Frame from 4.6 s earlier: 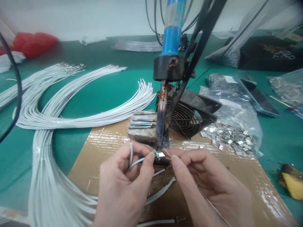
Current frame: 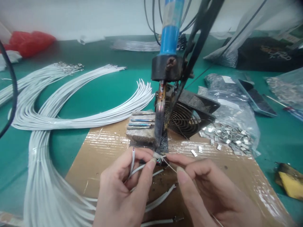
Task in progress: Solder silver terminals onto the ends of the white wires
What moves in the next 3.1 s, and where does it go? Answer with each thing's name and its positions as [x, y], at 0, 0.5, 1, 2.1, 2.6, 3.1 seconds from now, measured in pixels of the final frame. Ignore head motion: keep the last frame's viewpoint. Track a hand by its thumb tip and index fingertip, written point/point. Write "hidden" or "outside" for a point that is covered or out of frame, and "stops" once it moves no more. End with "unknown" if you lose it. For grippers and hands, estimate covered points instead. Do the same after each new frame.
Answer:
small bunch of white wires: [136, 170] [144, 187] [154, 207] [154, 200] [155, 206] [150, 208]
thin solder wire: hidden [264, 196] [258, 196] [208, 224] outside outside
silver terminal: hidden hidden [200, 155] [164, 186] [167, 195] [174, 224]

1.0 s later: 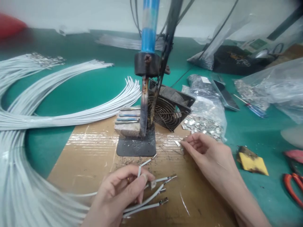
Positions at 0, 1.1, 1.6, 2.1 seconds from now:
thin solder wire: [223, 172] [183, 193] [187, 198] [191, 204]
silver terminal: [182, 144] [149, 171] [152, 178] [158, 200]
left hand: [151, 170]/[152, 180] [148, 169]/[145, 187] [155, 175]/[145, 190] [162, 193]/[147, 206]
right hand: [183, 142]/[186, 145] [152, 173]/[145, 170] unknown

